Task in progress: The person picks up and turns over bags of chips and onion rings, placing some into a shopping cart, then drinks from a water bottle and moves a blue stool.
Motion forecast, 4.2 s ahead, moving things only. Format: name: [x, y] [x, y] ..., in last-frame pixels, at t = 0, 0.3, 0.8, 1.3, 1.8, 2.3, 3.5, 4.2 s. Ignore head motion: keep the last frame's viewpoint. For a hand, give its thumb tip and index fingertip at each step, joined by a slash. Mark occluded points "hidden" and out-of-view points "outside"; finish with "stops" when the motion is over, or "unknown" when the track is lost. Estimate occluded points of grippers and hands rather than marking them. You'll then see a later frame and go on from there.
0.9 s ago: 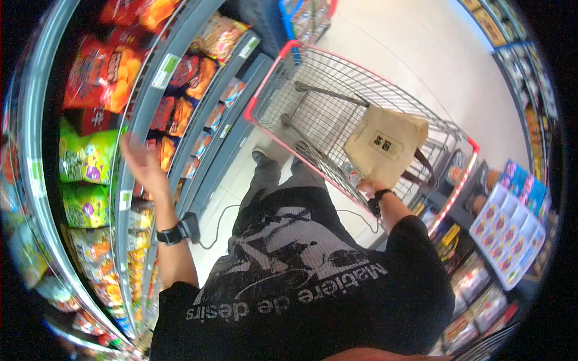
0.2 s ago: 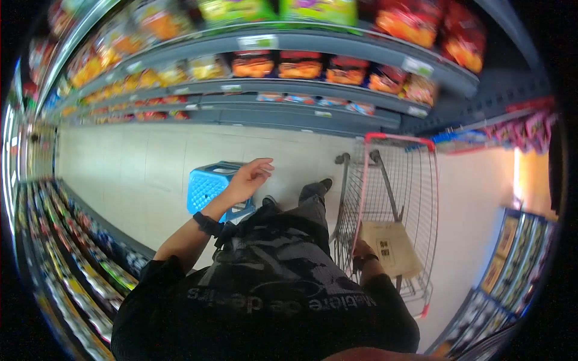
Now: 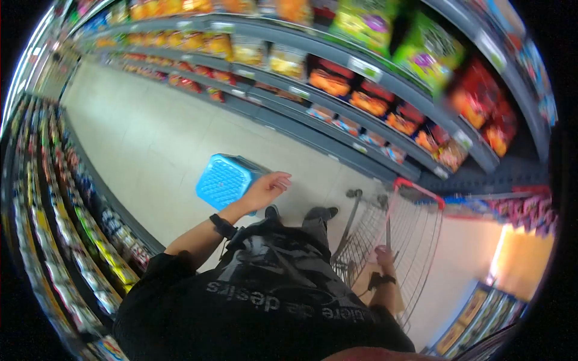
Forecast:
clear plastic water bottle: hidden [373, 203] [163, 220] [85, 263] hidden hidden hidden [18, 189]
left hand: [282, 190]/[290, 177] [232, 196]/[237, 182] [177, 236]/[174, 205] [101, 284]/[73, 247] unknown
right hand: [376, 249]/[375, 248] [373, 212]/[377, 200] [150, 207]/[156, 200] [177, 234]/[171, 218] [269, 242]/[273, 235] [263, 233]/[268, 230] [261, 219]/[264, 218] [250, 233]/[257, 234]

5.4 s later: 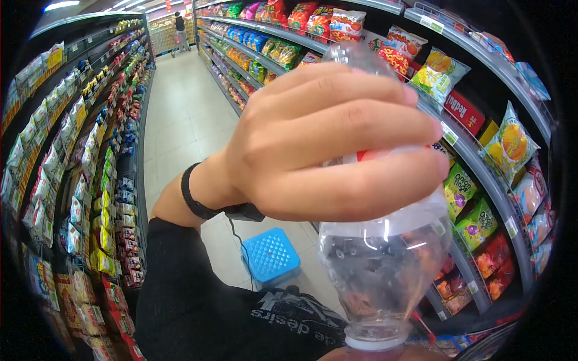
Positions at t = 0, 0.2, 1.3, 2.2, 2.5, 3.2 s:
clear plastic water bottle: [381, 188] [379, 181] [340, 324] outside outside hidden
white bottle cap: hidden hidden [357, 336] outside hidden hidden
left hand: [407, 191]/[420, 164] [426, 194]/[424, 147] [325, 333]/[344, 321] [313, 323]/[316, 315] [282, 293]/[281, 287] [303, 264]/[298, 256]
right hand: [342, 297]/[343, 298] [342, 298]/[343, 294] [351, 342]/[360, 332] outside outside outside

